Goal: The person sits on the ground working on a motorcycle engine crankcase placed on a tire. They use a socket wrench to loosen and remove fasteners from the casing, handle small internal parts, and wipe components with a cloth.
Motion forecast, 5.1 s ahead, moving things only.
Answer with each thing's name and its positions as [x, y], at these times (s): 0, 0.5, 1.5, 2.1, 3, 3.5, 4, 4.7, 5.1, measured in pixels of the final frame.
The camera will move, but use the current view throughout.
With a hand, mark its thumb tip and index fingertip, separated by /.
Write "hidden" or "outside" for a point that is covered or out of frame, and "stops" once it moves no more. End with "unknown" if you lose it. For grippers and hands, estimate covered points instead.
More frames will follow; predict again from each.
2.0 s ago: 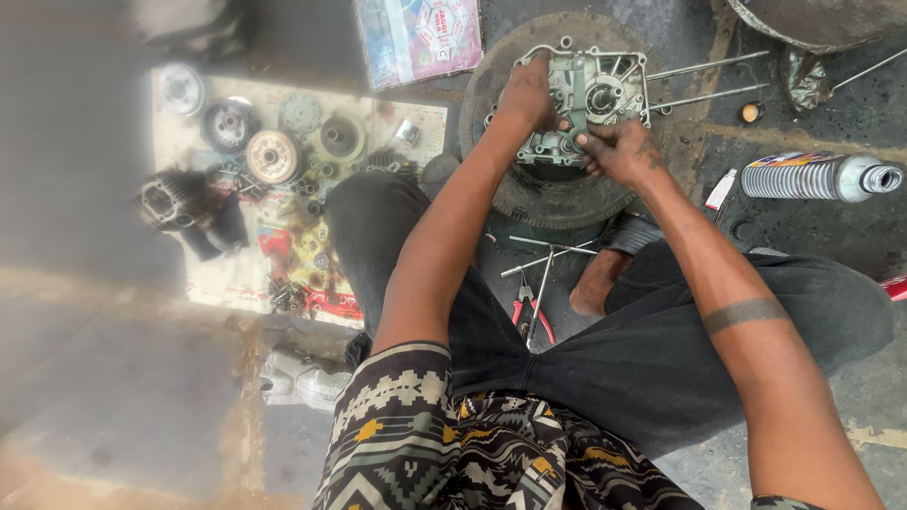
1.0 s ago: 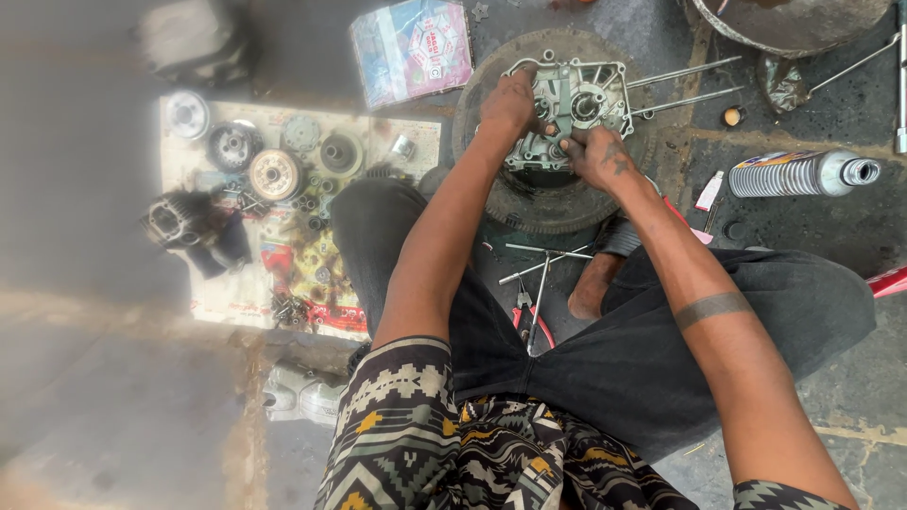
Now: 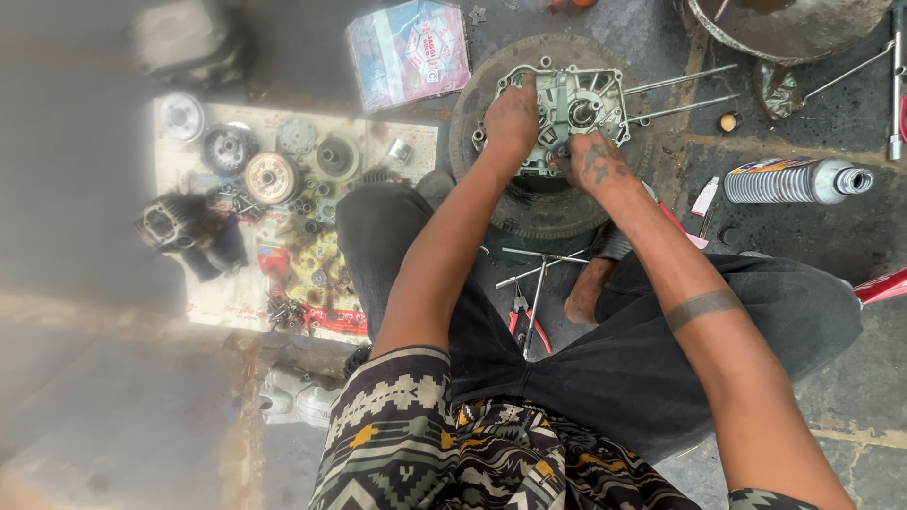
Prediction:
steel T-handle socket wrench: [539, 290] [539, 290] [543, 293] [746, 116] [613, 140] [609, 141] [615, 145] [621, 146] [607, 160]
silver engine crankcase with long studs: [561, 119] [575, 111] [560, 107] [556, 95] stops
left hand: [528, 107]/[526, 82] [554, 123]/[533, 63] [546, 121]/[531, 47] [543, 112]/[525, 38] [539, 111]/[517, 44] [543, 111]/[525, 43] [539, 116]/[516, 52] stops
right hand: [552, 163]/[567, 151] [561, 152]/[576, 136] [528, 282]/[528, 289] [723, 142]/[727, 103] [640, 171]/[624, 133] [640, 171]/[630, 133] [642, 175]/[626, 139] [640, 174]/[626, 141] [632, 177]/[614, 144]

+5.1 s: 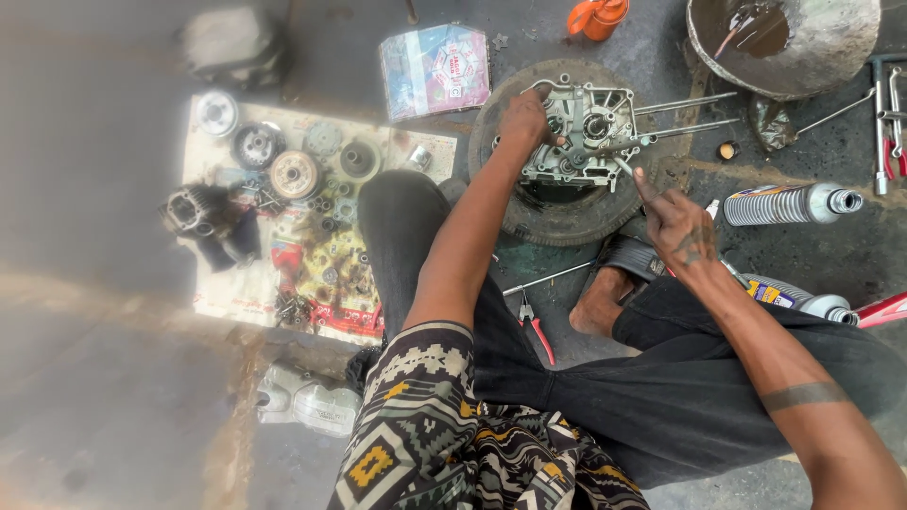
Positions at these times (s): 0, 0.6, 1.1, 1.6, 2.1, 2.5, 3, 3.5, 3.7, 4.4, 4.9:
steel T-handle socket wrench: [633, 174] [628, 178] [631, 164] [631, 167] [628, 169] [629, 163] [644, 156] [630, 166] [632, 165] [617, 175] [624, 172]
left hand: [559, 146]/[545, 86] [550, 145]/[525, 87] [561, 145]/[535, 83] [560, 131]/[542, 87] [560, 128]/[541, 86] [558, 129]/[541, 86] [555, 129]/[539, 91] [560, 128]/[545, 94] [555, 126]/[540, 99] [546, 115]/[537, 109] [543, 112]/[537, 112]
right hand: [647, 201]/[633, 168] [638, 195]/[633, 160] [635, 190]/[634, 157] [635, 194]/[632, 159] [636, 197]/[633, 157] [638, 193]/[633, 155] [644, 188]/[649, 149] [641, 196]/[641, 158] [639, 195]/[638, 155] [632, 207]/[623, 169] [634, 201]/[628, 163]

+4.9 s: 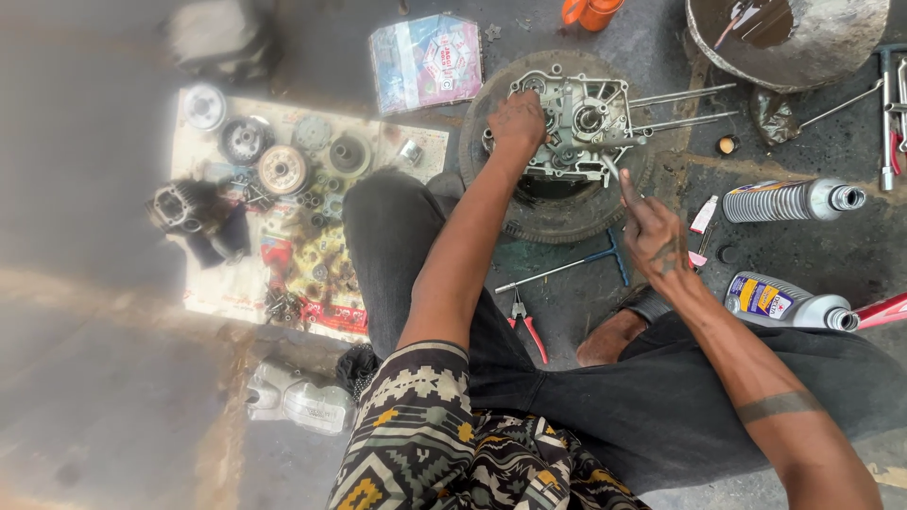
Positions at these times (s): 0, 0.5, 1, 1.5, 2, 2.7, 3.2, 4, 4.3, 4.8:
left hand: [538, 110]/[532, 110] [532, 109]/[531, 110] [553, 141]/[536, 104] [531, 124]/[531, 111] [527, 103]/[534, 108] [525, 117]/[520, 100] [522, 99]/[516, 95] [542, 87]/[528, 81] unknown

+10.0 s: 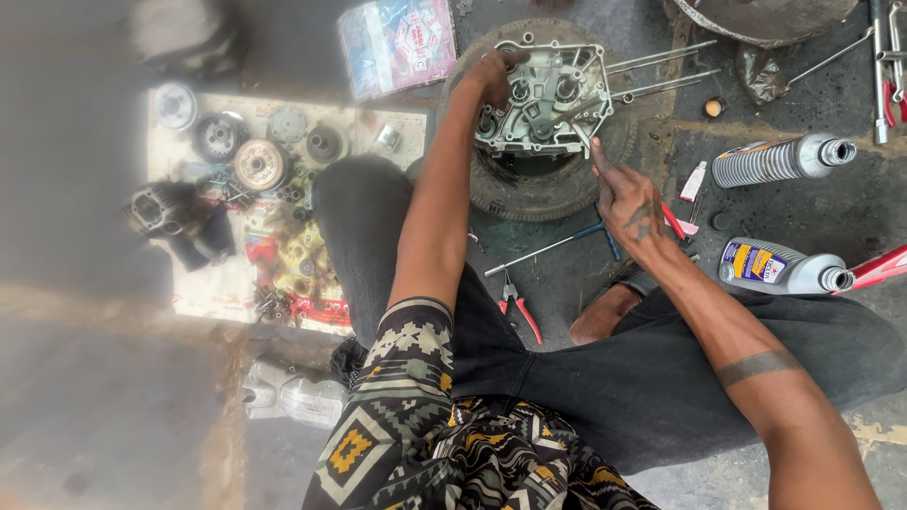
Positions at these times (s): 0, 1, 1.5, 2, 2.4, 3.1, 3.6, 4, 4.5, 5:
steel T-handle socket wrench: [590, 143] [582, 140] [589, 131] [594, 134] [605, 138] [556, 256] [567, 259] stops
left hand: [501, 107]/[526, 58] [517, 44]/[517, 52] [509, 40]/[511, 44] [509, 44]/[510, 46] [523, 66]/[521, 60] [518, 145]/[509, 128] [516, 119]/[514, 119] [518, 118]/[515, 118] [526, 124]/[514, 124] [531, 122]/[521, 125]
right hand: [600, 177]/[591, 137] [592, 171]/[582, 133] [601, 167]/[590, 129] [603, 170]/[594, 132] [603, 161]/[610, 128] [558, 229]/[556, 224] [523, 149]/[536, 135] [529, 145]/[546, 130] [534, 143]/[546, 142] [534, 135]/[547, 138]

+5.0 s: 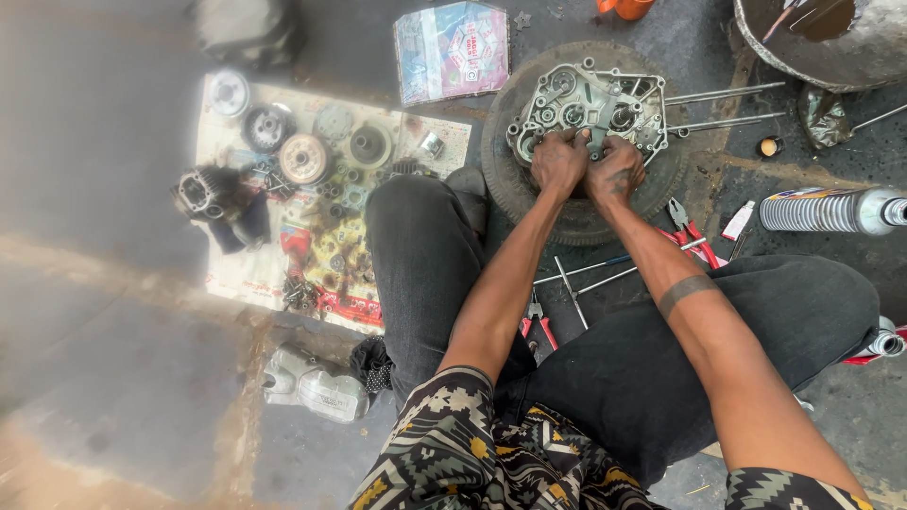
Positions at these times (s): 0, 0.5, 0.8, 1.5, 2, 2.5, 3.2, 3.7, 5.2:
steel T-handle socket wrench: [609, 279] [609, 279] [609, 279] [609, 279] [609, 279] [678, 276] [702, 214] [727, 204] [643, 268]
silver engine crankcase with long studs: [592, 115] [592, 117] [595, 121] [621, 141] [629, 125] [626, 113] [614, 104] [614, 104] [604, 106]
left hand: [586, 130]/[574, 131] [582, 132]/[576, 132] [591, 145]/[578, 134] [626, 167]/[606, 126] [631, 162]/[613, 120] [624, 162]/[606, 121] [609, 161]/[598, 110] [609, 157]/[594, 110] [602, 160]/[584, 116]
right hand: [588, 144]/[601, 148] [586, 144]/[598, 147] [614, 177]/[616, 173] [600, 306]/[616, 304] [575, 294]/[593, 293] [681, 261]/[691, 264] [687, 218]/[681, 188] [682, 204]/[679, 188] [640, 208]/[641, 200]

